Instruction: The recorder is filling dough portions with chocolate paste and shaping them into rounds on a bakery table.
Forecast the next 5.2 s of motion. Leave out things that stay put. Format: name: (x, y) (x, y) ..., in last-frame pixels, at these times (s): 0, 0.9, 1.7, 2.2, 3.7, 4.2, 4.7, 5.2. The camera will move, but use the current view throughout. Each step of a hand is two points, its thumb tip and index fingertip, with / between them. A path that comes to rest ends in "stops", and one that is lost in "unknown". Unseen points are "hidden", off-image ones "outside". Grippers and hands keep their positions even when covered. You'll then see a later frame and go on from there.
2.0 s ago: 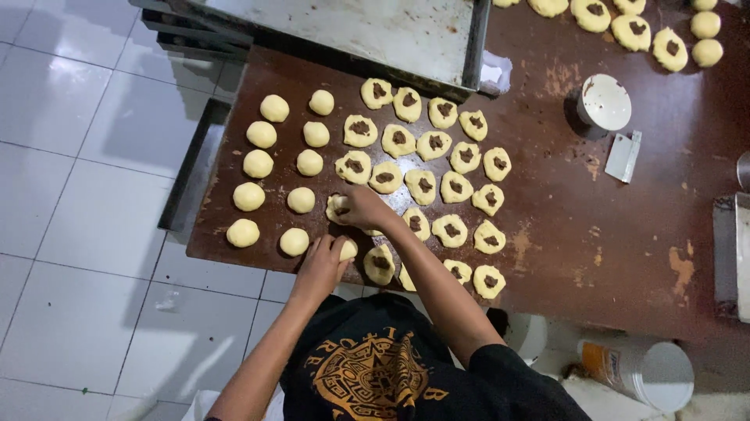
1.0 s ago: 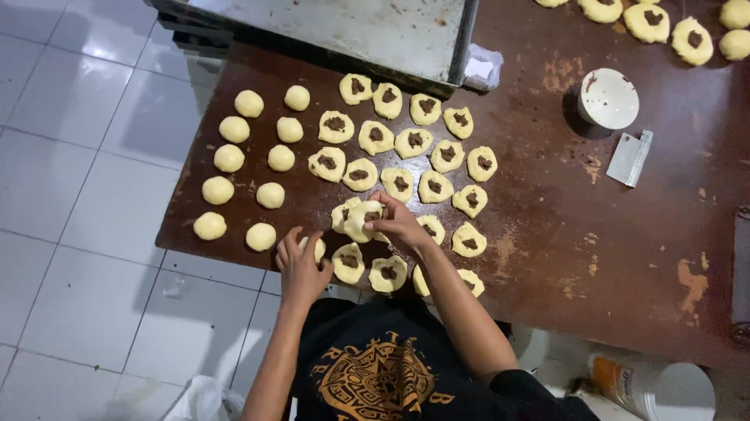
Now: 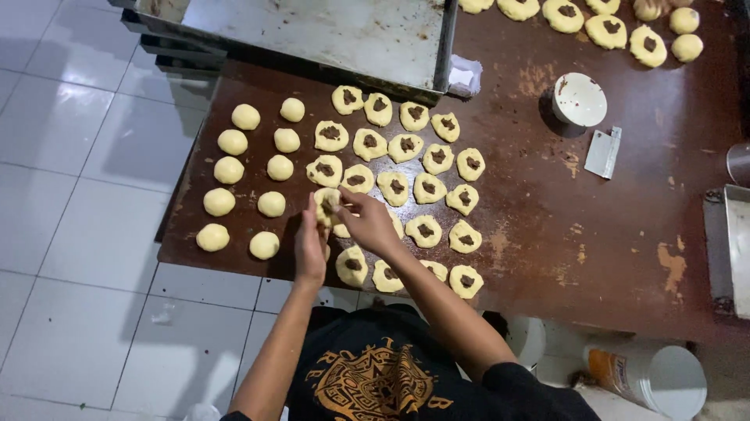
chocolate-filled dough piece: (327, 206) (279, 182) (299, 193) (321, 214) (316, 219) (312, 217) (314, 219) (322, 219)
left hand: (301, 211)/(317, 194) (255, 178)/(283, 169) (276, 182)/(309, 182) (297, 197)/(329, 195) (289, 203)/(326, 194) (293, 207)/(317, 196) (300, 213)/(314, 197) (309, 216)/(317, 197)
right hand: (336, 209)/(338, 188) (283, 208)/(291, 197) (314, 211)/(310, 195) (337, 223)/(329, 211) (329, 229)/(326, 218) (321, 224)/(320, 215) (322, 218)/(325, 211) (332, 217)/(332, 213)

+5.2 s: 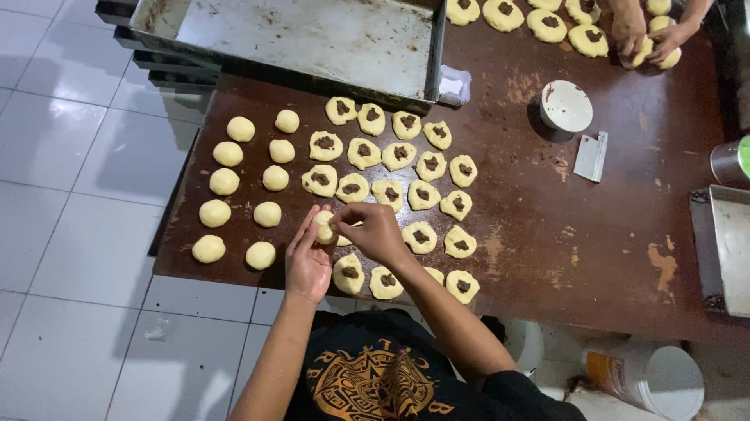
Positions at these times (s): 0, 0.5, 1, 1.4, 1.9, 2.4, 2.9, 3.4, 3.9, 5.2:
chocolate-filled dough piece: (325, 227) (328, 227) (313, 223) (301, 215) (302, 221) (307, 221) (313, 224) (314, 230) (313, 224) (313, 224)
chocolate-filled dough piece: (320, 179) (320, 179) (320, 179) (320, 179) (320, 179) (320, 179) (320, 179) (326, 185) (325, 192) (338, 196)
left hand: (311, 224)/(319, 205) (310, 224)/(328, 203) (293, 219)/(312, 202) (293, 216)/(299, 196) (286, 213)/(309, 202) (308, 221)/(303, 205) (322, 245)/(314, 217) (321, 248)/(314, 225) (268, 226)/(273, 216) (316, 189)/(313, 172)
right hand: (335, 225)/(334, 220) (339, 226)/(338, 221) (322, 229)/(319, 222) (314, 218)/(319, 216) (317, 228)/(315, 219) (327, 227)/(325, 206) (351, 205)/(340, 194) (324, 179)/(338, 186) (319, 192)/(332, 179) (349, 186)/(350, 180)

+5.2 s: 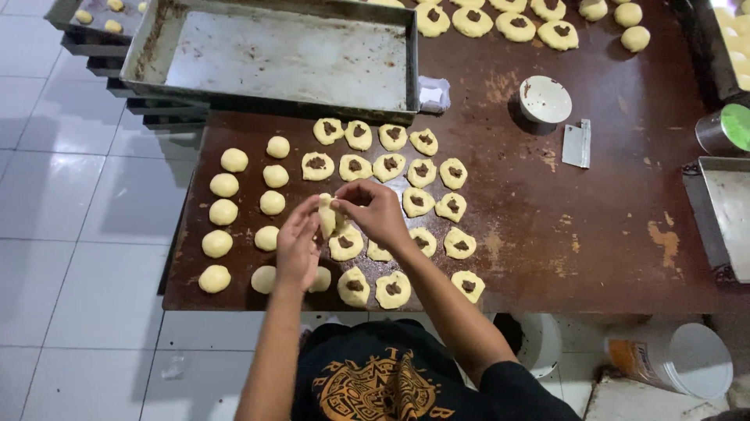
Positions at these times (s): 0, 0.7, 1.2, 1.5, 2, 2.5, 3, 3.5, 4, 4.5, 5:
chocolate-filled dough piece: (327, 215) (326, 229) (306, 237) (315, 244) (319, 244) (318, 230) (324, 229) (343, 230) (358, 238) (351, 244) (309, 230)
left hand: (304, 211)/(300, 195) (297, 225)/(316, 211) (290, 226)/(311, 224) (302, 230)/(319, 230) (285, 228)/(322, 222) (299, 233)/(314, 231) (306, 234)/(314, 217) (315, 234)/(321, 212) (341, 240)/(351, 224) (328, 251)/(335, 234) (294, 229)/(311, 216)
right hand: (337, 204)/(338, 198) (327, 231)/(327, 217) (328, 252)/(322, 247) (324, 239)/(326, 232) (324, 249)/(323, 245) (330, 237)/(323, 226) (335, 234)/(329, 226) (355, 230)/(355, 226) (369, 238)/(367, 233) (358, 242)/(358, 237) (320, 227)/(322, 223)

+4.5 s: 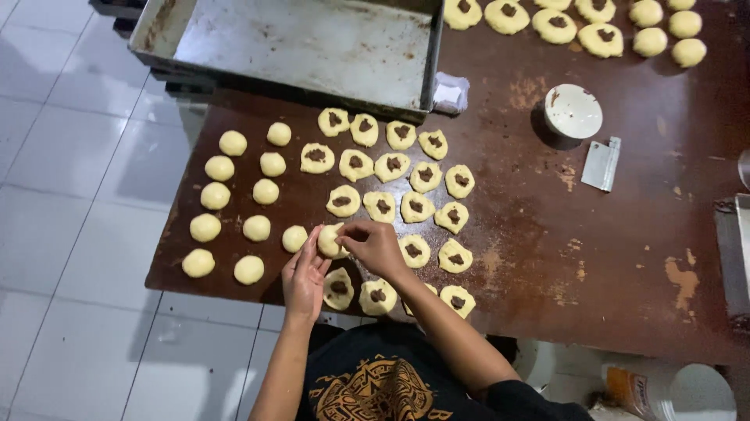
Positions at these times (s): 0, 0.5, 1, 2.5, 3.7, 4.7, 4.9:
chocolate-filled dough piece: (332, 241) (292, 220) (285, 218) (291, 226) (303, 227) (291, 224) (294, 225)
left hand: (306, 245)/(318, 228) (275, 217)/(297, 206) (275, 220)/(287, 205) (275, 221)/(289, 209) (284, 226)/(302, 221) (272, 222)/(286, 211) (277, 223)/(292, 210)
right hand: (339, 239)/(340, 234) (303, 219)/(306, 215) (290, 220)/(293, 215) (298, 235)/(292, 227) (311, 231)/(306, 227) (302, 235)/(297, 226) (304, 228)/(301, 222)

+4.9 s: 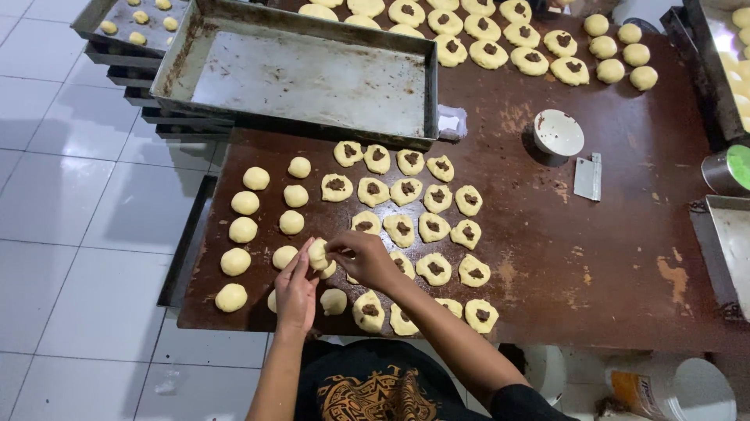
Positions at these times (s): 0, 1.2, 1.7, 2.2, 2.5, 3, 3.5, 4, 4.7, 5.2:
chocolate-filled dough piece: (319, 254) (322, 255) (329, 231) (316, 231) (318, 229) stops
chocolate-filled dough piece: (336, 187) (336, 187) (336, 187) (336, 187) (336, 187) (331, 190) (336, 232) (365, 238) (360, 253) (354, 257)
left hand: (302, 254)/(313, 240) (310, 255)/(316, 242) (309, 241)/(304, 222) (307, 236)/(307, 216) (332, 247)/(318, 222) (263, 252)/(255, 232) (300, 230)/(324, 227) (344, 243)/(334, 213) (331, 246)/(334, 238) (327, 253)/(347, 231)
right hand: (331, 256)/(328, 250) (329, 258)/(329, 253) (324, 241)/(330, 217) (315, 242)/(317, 218) (346, 220)/(342, 200) (326, 198)/(333, 183) (338, 231)/(340, 220) (362, 231)/(361, 230) (363, 275)/(366, 262) (354, 247)/(354, 230)

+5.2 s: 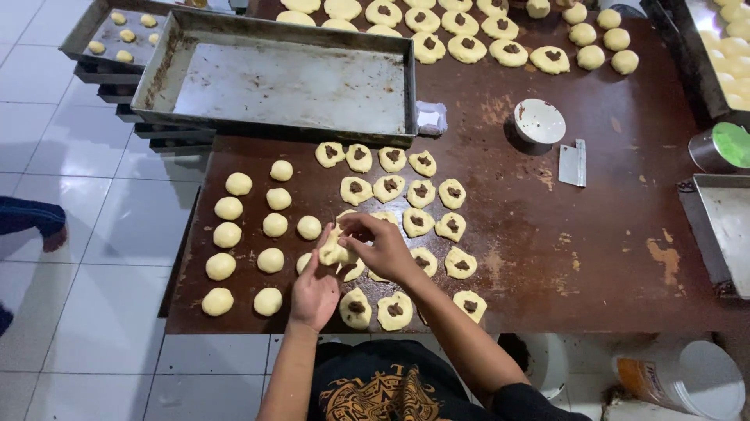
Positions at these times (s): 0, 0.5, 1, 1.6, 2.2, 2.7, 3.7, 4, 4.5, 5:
chocolate-filled dough piece: (334, 250) (312, 249) (323, 254) (338, 256) (340, 259) (330, 260) (325, 252) (329, 254) (340, 252) (343, 249)
left hand: (312, 249)/(333, 226) (294, 245)/(322, 241) (306, 241)/(335, 239) (315, 242)/(344, 235) (323, 262)/(333, 247) (303, 256)/(325, 247) (288, 255)/(311, 239) (300, 253)/(323, 239) (302, 254)/(330, 240) (301, 253)/(333, 239)
right hand: (340, 241)/(339, 224) (334, 268)/(328, 249) (336, 259)/(332, 247) (344, 262)/(339, 249) (345, 260)/(342, 245) (344, 267)/(338, 257) (340, 255)/(337, 251) (343, 261)/(341, 253) (350, 258)/(346, 250) (353, 259)/(345, 248)

